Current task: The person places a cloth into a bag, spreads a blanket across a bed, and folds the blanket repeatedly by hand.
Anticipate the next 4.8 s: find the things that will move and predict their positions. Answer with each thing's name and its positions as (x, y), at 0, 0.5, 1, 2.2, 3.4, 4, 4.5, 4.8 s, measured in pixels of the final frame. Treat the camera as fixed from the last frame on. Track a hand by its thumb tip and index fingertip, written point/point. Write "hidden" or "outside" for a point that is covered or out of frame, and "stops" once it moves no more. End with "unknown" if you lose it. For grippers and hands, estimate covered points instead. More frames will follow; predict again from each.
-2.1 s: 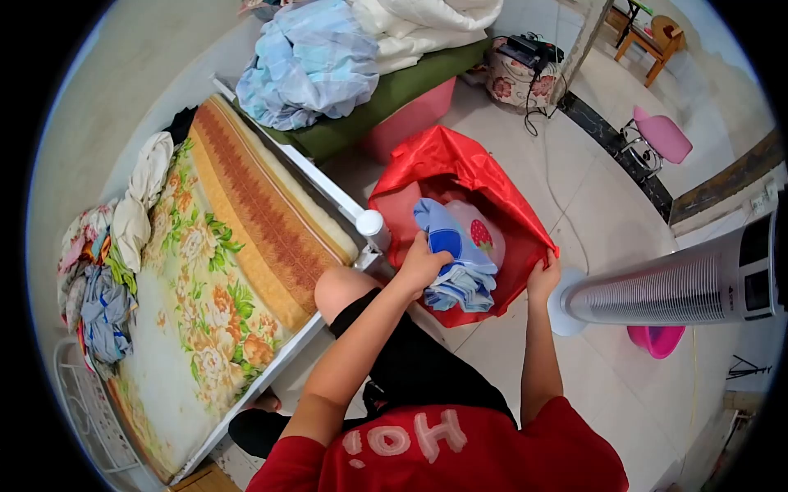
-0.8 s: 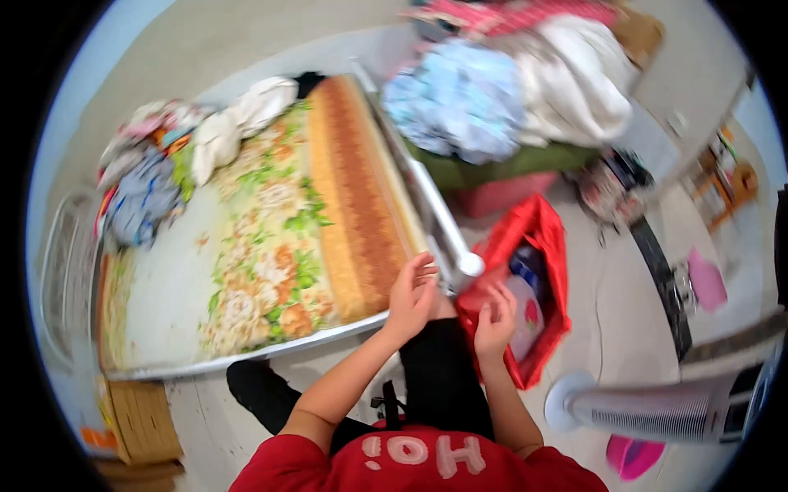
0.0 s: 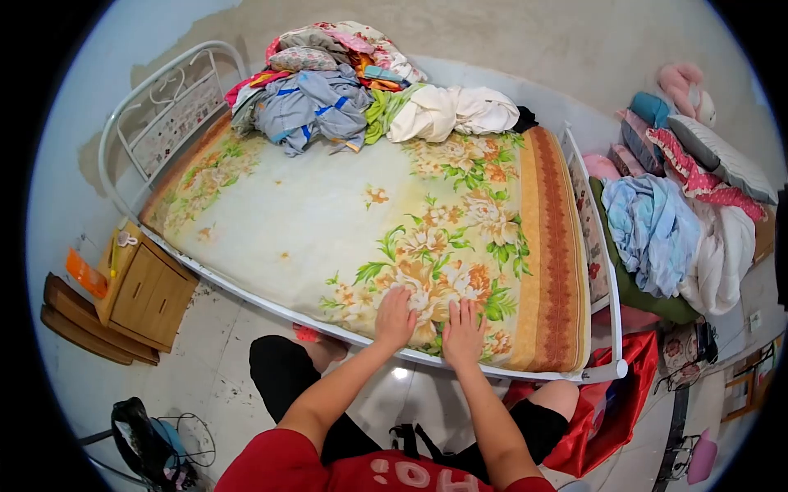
cream blanket: (443, 113) (443, 113) (443, 113) (431, 152) (368, 251) (392, 208) (408, 216) (396, 239)
left hand: (413, 311)/(408, 291) (403, 278)/(403, 271) (393, 186)/(392, 182) (399, 188)/(397, 191) (347, 424)/(338, 424) (282, 280)/(281, 269) (234, 237)/(230, 234) (297, 241)/(285, 226)
right hand: (448, 325)/(455, 303) (418, 296)/(428, 278) (399, 186)/(401, 179) (399, 224)/(404, 231) (382, 291)/(432, 256) (447, 132)/(439, 137) (581, 277)/(574, 275) (440, 273)/(463, 260)

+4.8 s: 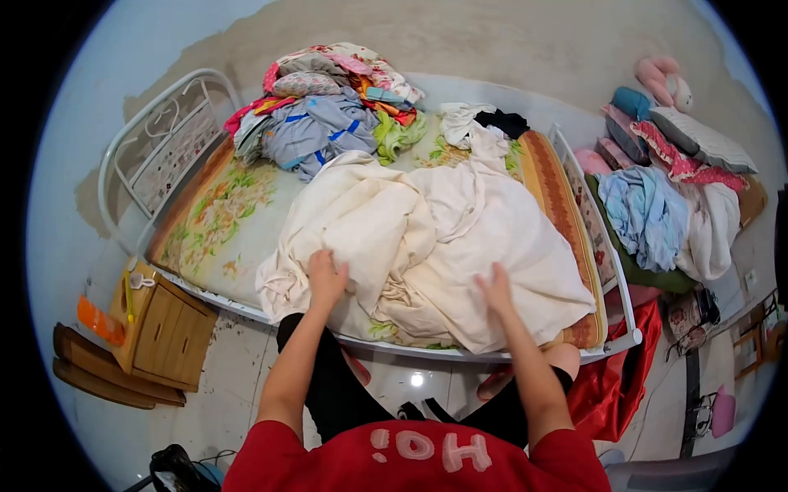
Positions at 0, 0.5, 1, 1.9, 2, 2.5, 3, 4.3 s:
cream blanket: (425, 252) (432, 252) (435, 277) (411, 132) (401, 133) (402, 219) (442, 252) (478, 272)
left hand: (344, 265)/(330, 252) (378, 260)/(366, 255) (269, 310)/(265, 299) (268, 167)/(265, 166) (319, 192)/(314, 194) (442, 347)/(442, 338) (363, 275)/(353, 254) (460, 322)/(464, 301)
right hand: (477, 277)/(493, 264) (486, 319)/(485, 307) (604, 307)/(608, 302) (586, 75)/(593, 71) (556, 111)/(564, 104) (450, 299)/(445, 296) (573, 299)/(580, 291) (609, 363)/(607, 367)

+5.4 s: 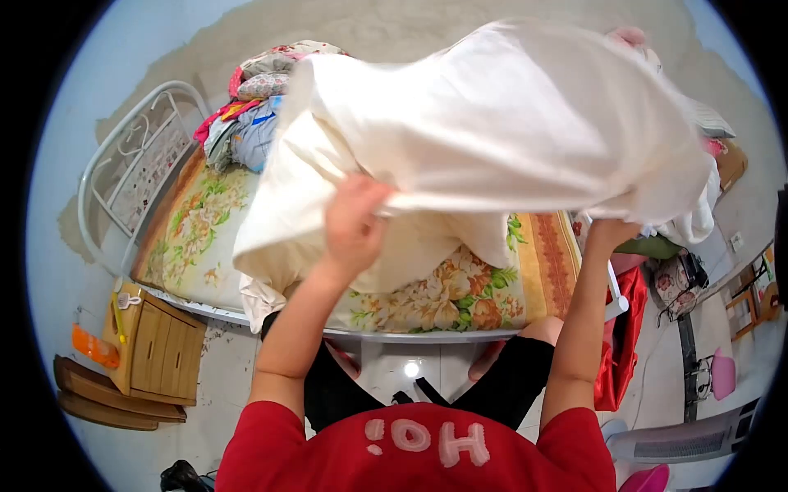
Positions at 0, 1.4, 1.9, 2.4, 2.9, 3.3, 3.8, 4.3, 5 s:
cream blanket: (456, 160) (412, 271) (423, 256) (421, 244) (504, 265) (478, 265) (439, 256) (433, 247) (426, 258)
left hand: (377, 205)/(388, 193) (398, 378)/(406, 368) (464, 326)/(466, 320) (461, 351)/(462, 340) (461, 244)/(458, 215) (418, 273)/(418, 268) (360, 281)/(357, 275) (398, 226)/(392, 206) (417, 272)/(429, 278)
right hand: (613, 190)/(625, 182) (554, 284)/(543, 278) (537, 303)/(525, 314) (453, 272)/(454, 261) (658, 368)/(660, 361) (606, 292)/(604, 283) (491, 247)/(503, 244) (487, 238)/(497, 241) (441, 314)/(432, 304)

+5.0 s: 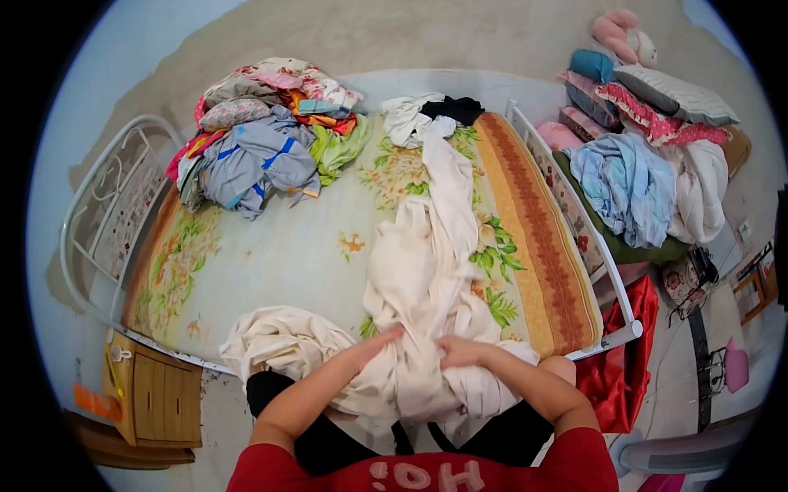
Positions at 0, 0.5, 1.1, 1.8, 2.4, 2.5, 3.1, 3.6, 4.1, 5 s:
cream blanket: (412, 307) (402, 211) (390, 266) (405, 283) (385, 220) (385, 217) (360, 248) (364, 277) (393, 275) (416, 328)
left hand: (402, 328)/(417, 331) (296, 77)/(309, 77) (376, 361)/(352, 341) (250, 217)/(256, 225) (364, 295)/(345, 266) (359, 292)/(345, 270) (163, 304)/(171, 307) (360, 361)/(332, 331) (318, 294)/(339, 290) (330, 434)/(333, 444)
right hand: (433, 369)/(424, 356) (558, 127)/(564, 124) (477, 352)/(503, 334) (643, 232)/(636, 236) (493, 315)/(493, 311) (491, 315)/(492, 308) (524, 275)/(523, 273) (569, 373)/(559, 367) (633, 260)/(626, 254) (631, 380)/(620, 380)

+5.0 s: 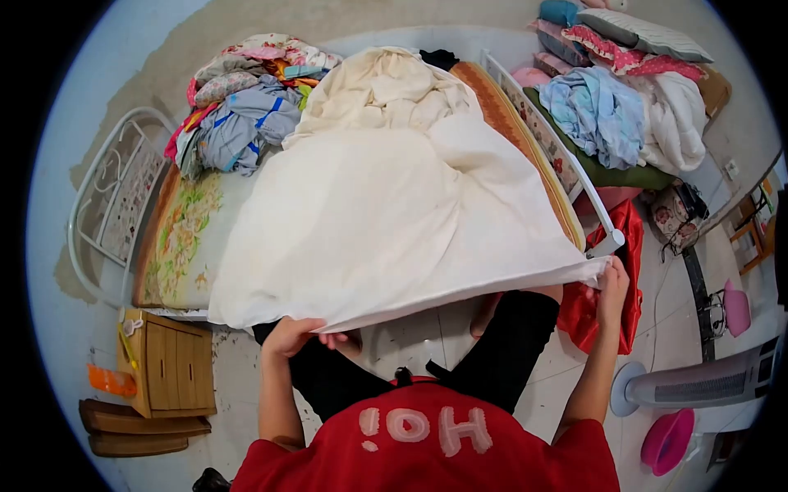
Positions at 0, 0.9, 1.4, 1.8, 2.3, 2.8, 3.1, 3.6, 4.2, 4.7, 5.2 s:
cream blanket: (388, 203) (411, 168) (422, 171) (420, 187) (424, 180) (424, 185) (410, 181) (425, 139) (434, 185) (458, 190) (465, 186)
left hand: (321, 325)/(325, 338) (424, 261)/(414, 231) (404, 241)/(407, 237) (417, 280)/(408, 284) (395, 256)/(394, 257) (399, 316)/(392, 298) (353, 243)/(355, 241) (342, 210)/(355, 191) (383, 301)/(375, 269) (461, 239)/(462, 221) (446, 255)/(441, 242)
right hand: (609, 262)/(598, 264) (531, 210)/(544, 206) (574, 194)/(570, 201) (533, 254)/(542, 250) (594, 195)/(591, 190) (577, 255)/(583, 258) (567, 214)/(574, 218) (608, 173)/(600, 184) (555, 249)/(561, 250) (553, 223)/(559, 222) (585, 238)/(588, 232)

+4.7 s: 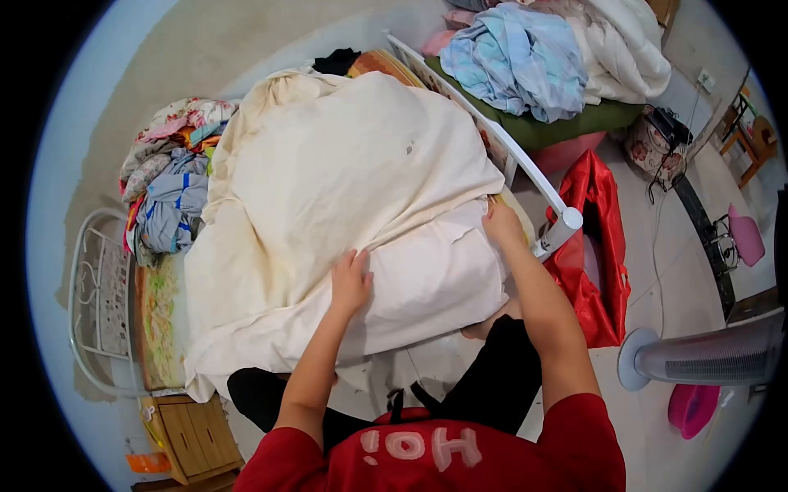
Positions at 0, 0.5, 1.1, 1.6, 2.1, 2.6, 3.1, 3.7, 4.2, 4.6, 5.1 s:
cream blanket: (351, 221) (354, 217) (339, 236) (330, 314) (392, 388) (368, 316) (346, 218) (366, 211) (352, 223) (341, 226) (341, 208)
left hand: (370, 274)/(365, 255) (356, 298)/(347, 286) (329, 310)/(323, 304) (324, 432)/(325, 433) (372, 491)/(377, 490) (314, 424)/(305, 429) (283, 209)/(282, 211) (404, 292)/(390, 269) (370, 319)/(353, 298) (360, 320)/(344, 301) (327, 227)/(316, 216)
right hand: (484, 218)/(494, 213) (529, 227)/(533, 218) (498, 255)/(504, 243) (549, 315)/(557, 308) (601, 390)/(596, 380) (569, 258)/(572, 253) (515, 146)/(516, 143) (509, 208)/(519, 196) (519, 224)/(530, 213) (529, 208)/(533, 207) (453, 176)/(460, 168)

